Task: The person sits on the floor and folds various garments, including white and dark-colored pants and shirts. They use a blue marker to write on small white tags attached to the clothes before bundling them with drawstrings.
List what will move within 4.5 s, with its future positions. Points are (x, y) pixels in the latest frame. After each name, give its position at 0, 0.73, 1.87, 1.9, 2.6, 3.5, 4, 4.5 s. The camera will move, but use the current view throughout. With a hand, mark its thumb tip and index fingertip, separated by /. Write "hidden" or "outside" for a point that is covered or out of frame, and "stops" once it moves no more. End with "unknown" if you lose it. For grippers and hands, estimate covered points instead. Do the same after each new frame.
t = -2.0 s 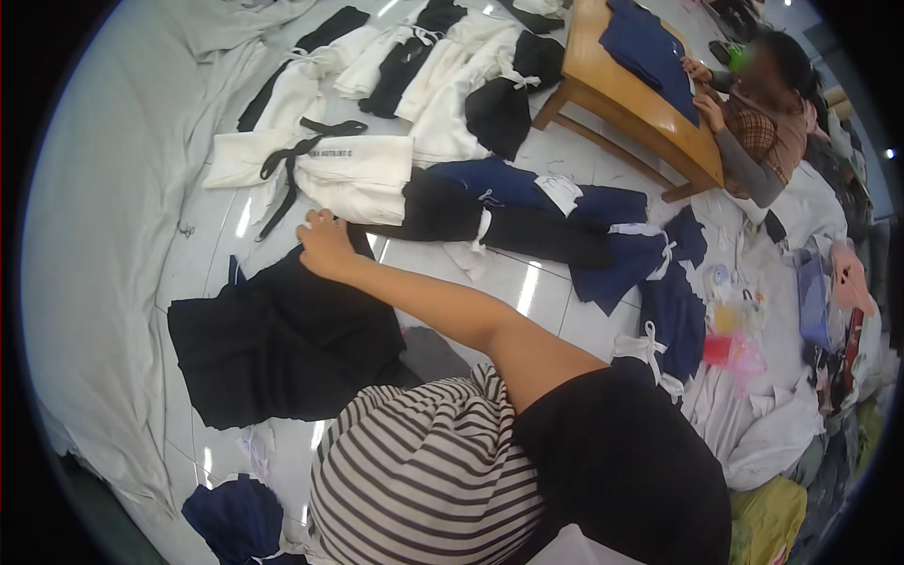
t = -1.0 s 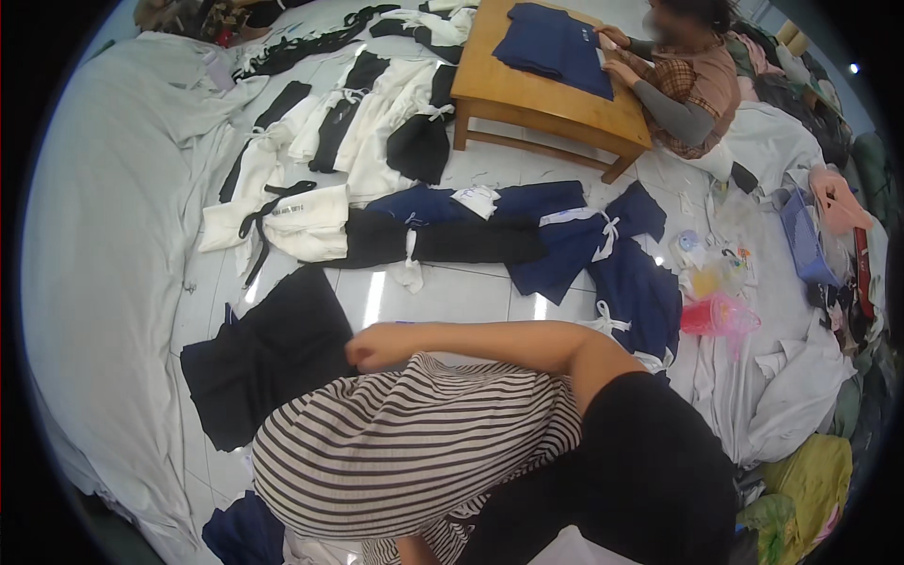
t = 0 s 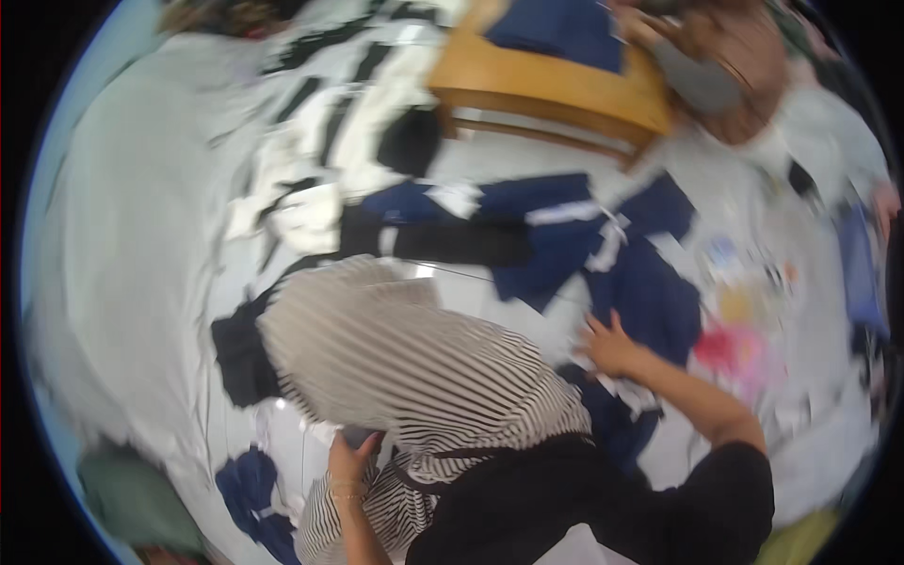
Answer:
white fabric tie strip: hidden hidden hidden hidden (278, 70) (341, 62) (219, 145) (231, 288)
left hand: (370, 438)/(347, 434) (398, 424)/(373, 429) (246, 238)/(239, 231) (250, 228)/(242, 222) (327, 171)/(309, 155) (334, 188)/(317, 161) (318, 175)/(314, 160) (236, 289)/(253, 275)
right hand: (590, 372)/(578, 345) (530, 285)/(528, 262) (308, 343)/(318, 339) (310, 335)/(321, 332) (280, 152)/(283, 158) (319, 81)/(338, 72) (246, 139)/(246, 151) (274, 253)/(275, 256)

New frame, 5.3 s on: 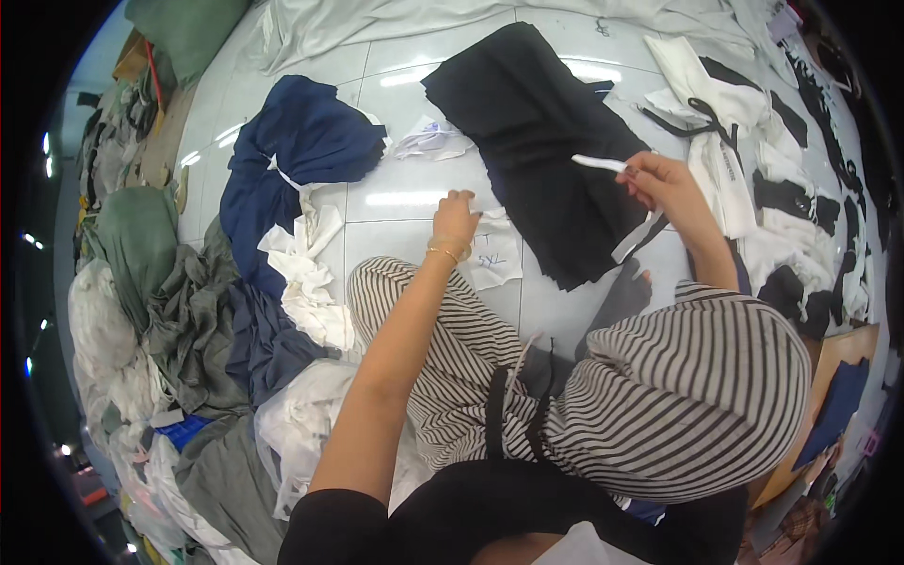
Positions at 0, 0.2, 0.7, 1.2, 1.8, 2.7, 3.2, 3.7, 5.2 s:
white fabric tie strip: (636, 212) (666, 226) (663, 196) (658, 198) (624, 193) (684, 180) (595, 228) (523, 236) (521, 237)
white cloth size tag: (492, 254) (488, 254) (542, 195) (570, 199) (553, 179) (646, 193) (522, 240) (488, 249) (469, 237)
left hand: (479, 207)/(470, 200) (475, 222)/(467, 216) (524, 199)/(530, 201) (546, 207)/(559, 200) (495, 179)/(504, 170) (378, 197)/(375, 215) (395, 185)/(397, 173) (472, 201)/(470, 198) (495, 199)/(497, 193)
right hand: (631, 174)/(623, 185) (722, 176)/(715, 172) (578, 210)/(578, 206) (571, 205)/(561, 204) (625, 224)/(617, 221) (708, 208)/(707, 212) (623, 260)/(620, 258) (561, 272)/(562, 268) (536, 198)/(543, 199)

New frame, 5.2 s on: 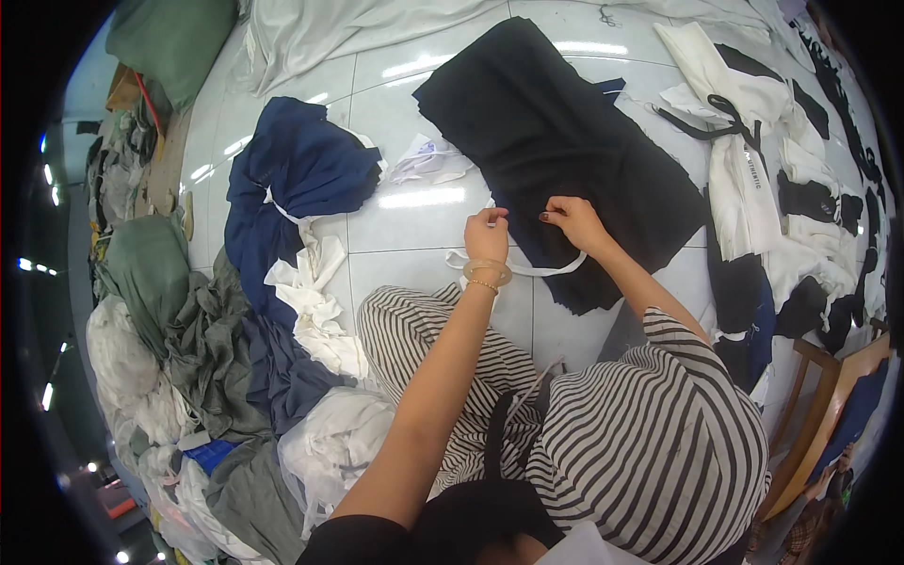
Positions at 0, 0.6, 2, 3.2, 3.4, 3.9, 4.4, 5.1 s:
stack of black fabric pieces: (558, 155) (560, 157) (559, 155) (561, 140) (570, 140) (563, 151) (566, 150) (570, 156)
white fabric tie strip: (525, 270) (532, 276) (534, 279) (541, 265) (553, 267) (563, 270) (565, 259) (567, 261)
left hand: (500, 219)/(501, 211) (515, 213)/(505, 210) (519, 217)/(517, 219) (517, 189)/(519, 182) (531, 165)/(537, 162) (541, 131)/(563, 130) (549, 135)/(573, 136) (548, 143)/(576, 145)
right hand: (542, 217)/(551, 217) (558, 207)/(563, 205) (542, 221)/(536, 210) (573, 195)/(577, 188) (574, 203)/(577, 195) (589, 196)/(595, 186) (619, 114)/(621, 112) (641, 117)/(637, 128)

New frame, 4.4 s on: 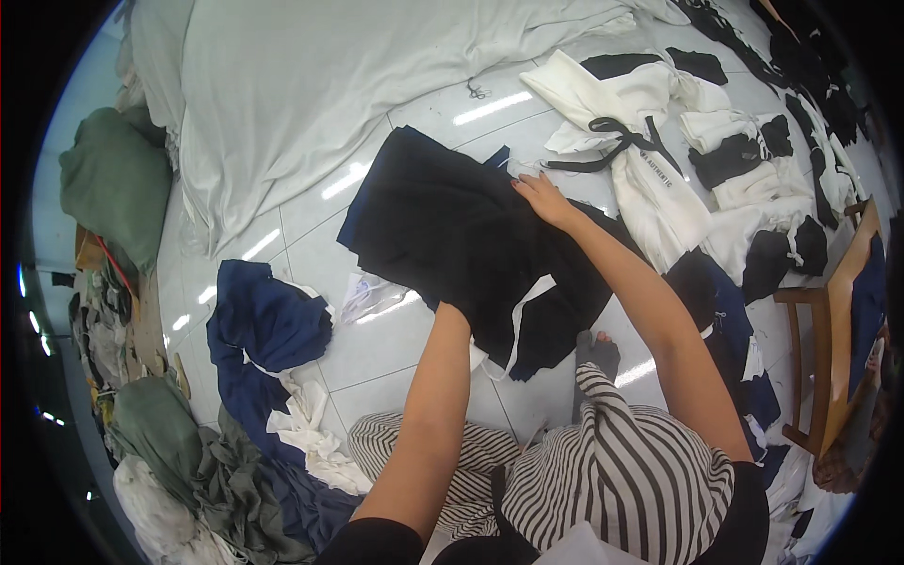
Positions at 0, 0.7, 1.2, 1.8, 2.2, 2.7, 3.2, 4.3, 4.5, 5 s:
stack of black fabric pieces: (477, 243) (483, 247) (495, 247) (458, 268) (474, 292) stops
white fabric tie strip: (514, 339) (515, 340) (516, 341) (515, 369) (499, 379) (497, 377) (499, 214) stops
white cloth size tag: (477, 359) (477, 359) (477, 359) (477, 359) (477, 359) (477, 359) (477, 359) (477, 359) (460, 344) (441, 338)
left hand: (460, 233)/(482, 224) (461, 242)/(487, 232) (461, 240)/(490, 230) (474, 242)/(508, 228) (474, 240)/(502, 225) (465, 247)/(489, 231) (467, 252)/(481, 239) (415, 346)/(412, 339) (464, 357)/(462, 341) (424, 327)/(419, 322)
right hand: (515, 185)/(520, 179) (538, 176)/(540, 186) (550, 204)/(557, 214) (508, 316)/(472, 291) (523, 225)/(524, 237) (499, 240)/(504, 245) (498, 216)/(499, 222) (498, 172)/(493, 176) (493, 177)/(490, 181) (500, 188)/(496, 193)

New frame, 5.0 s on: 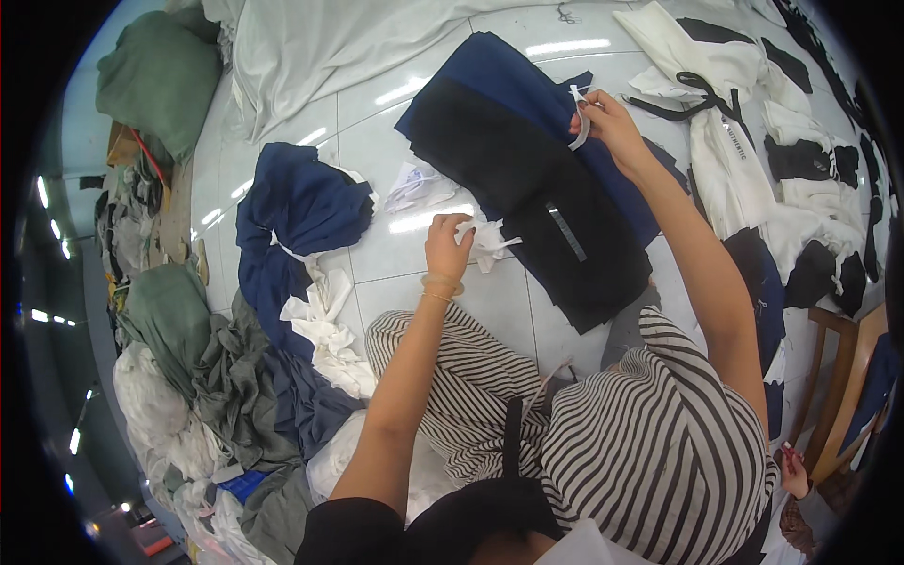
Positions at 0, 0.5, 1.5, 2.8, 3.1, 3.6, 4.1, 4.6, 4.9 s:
white fabric tie strip: (581, 127) (494, 236) (487, 222) (511, 120) (544, 115) (514, 174) (503, 187) (523, 173) (518, 175)
white cloth size tag: (487, 244) (472, 234) (448, 238) (491, 222) (491, 222) (491, 222) (491, 222) (491, 222) (491, 201)
left hand: (472, 230)/(467, 224) (476, 242)/(475, 254) (439, 247)/(432, 235) (504, 129)/(518, 138) (529, 130)/(531, 125) (471, 204)/(465, 208) (433, 211)/(436, 206) (475, 174)/(480, 175) (451, 196)/(462, 211)
right hand: (584, 104)/(578, 108) (552, 121)/(551, 123) (586, 137)/(582, 141) (544, 134)/(535, 137) (526, 155)/(518, 156) (530, 160)/(529, 170) (542, 172)/(531, 164) (576, 143)/(569, 140) (601, 127)/(594, 136)

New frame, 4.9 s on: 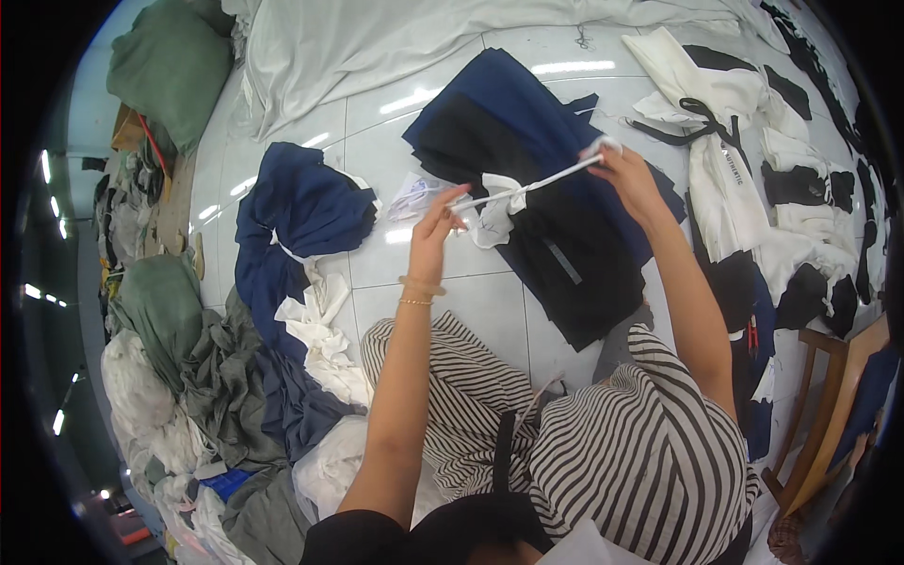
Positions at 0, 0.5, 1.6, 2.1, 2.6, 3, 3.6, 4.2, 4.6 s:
stack of black fabric pieces: (534, 219) (545, 238) (552, 239) stops
white fabric tie strip: (520, 191) (536, 224) (546, 187) (536, 194) (537, 220) (542, 207) (530, 211) stops
white cloth size tag: (496, 213) (514, 232) (521, 223) stops
left hand: (453, 208)/(463, 223) (488, 205)/(501, 217) (508, 126)/(560, 167) (512, 218)/(506, 211) (458, 307)/(462, 288) (533, 199)/(540, 189) (502, 219)/(495, 222) (490, 224)/(489, 226) (477, 238)/(476, 229)
right hand: (603, 148)/(596, 156) (606, 150)/(598, 161) (527, 209)/(527, 218) (544, 201)/(538, 209) (551, 209)/(544, 209) (554, 214)/(543, 198) (577, 191)/(573, 183) (581, 203)/(590, 197) (543, 252)/(555, 196)

